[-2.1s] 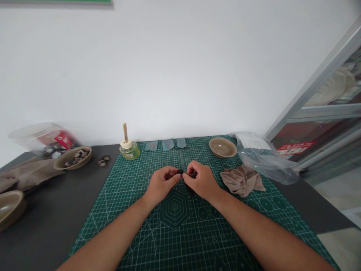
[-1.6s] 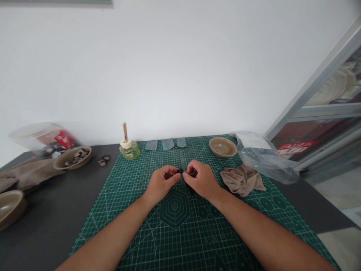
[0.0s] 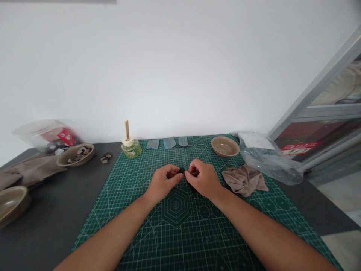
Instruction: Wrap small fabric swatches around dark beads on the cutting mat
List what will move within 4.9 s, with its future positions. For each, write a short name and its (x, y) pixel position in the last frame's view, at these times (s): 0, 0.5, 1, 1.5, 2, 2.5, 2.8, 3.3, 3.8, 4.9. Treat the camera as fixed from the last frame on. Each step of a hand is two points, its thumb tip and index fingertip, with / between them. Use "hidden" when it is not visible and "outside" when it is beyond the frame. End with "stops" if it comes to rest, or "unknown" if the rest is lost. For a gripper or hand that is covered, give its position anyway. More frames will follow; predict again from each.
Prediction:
right hand: (188, 172)/(191, 175) (187, 173)/(190, 175) (184, 177)/(184, 176) (184, 176)/(183, 177) (185, 176)/(183, 177) (187, 174)/(185, 175) (187, 173)/(186, 174) (186, 175)/(184, 176) stops

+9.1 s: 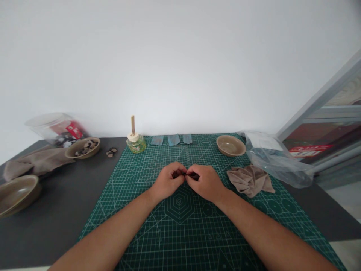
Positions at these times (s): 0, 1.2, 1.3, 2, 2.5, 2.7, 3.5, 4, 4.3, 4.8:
crumpled tan cloth: (250, 180) (250, 180) (250, 180) (250, 180) (250, 180) (250, 180) (217, 182) (219, 183) (203, 188) (202, 188)
left hand: (183, 178)/(188, 175) (185, 174)/(185, 174) (185, 174)/(185, 174) (183, 170)/(182, 170) (182, 170)/(182, 170) (183, 170)/(183, 170) (186, 174)/(185, 171) (188, 178)/(187, 172) (190, 182)/(190, 175) (191, 181)/(193, 176)
right hand: (187, 176)/(185, 177) (188, 175)/(186, 176) (188, 174)/(187, 175) (199, 156)/(200, 149) (219, 157)/(220, 155) (226, 167)/(226, 163) (211, 166)/(210, 164) (211, 160)/(213, 156) (194, 174)/(192, 170) (194, 176)/(190, 171)

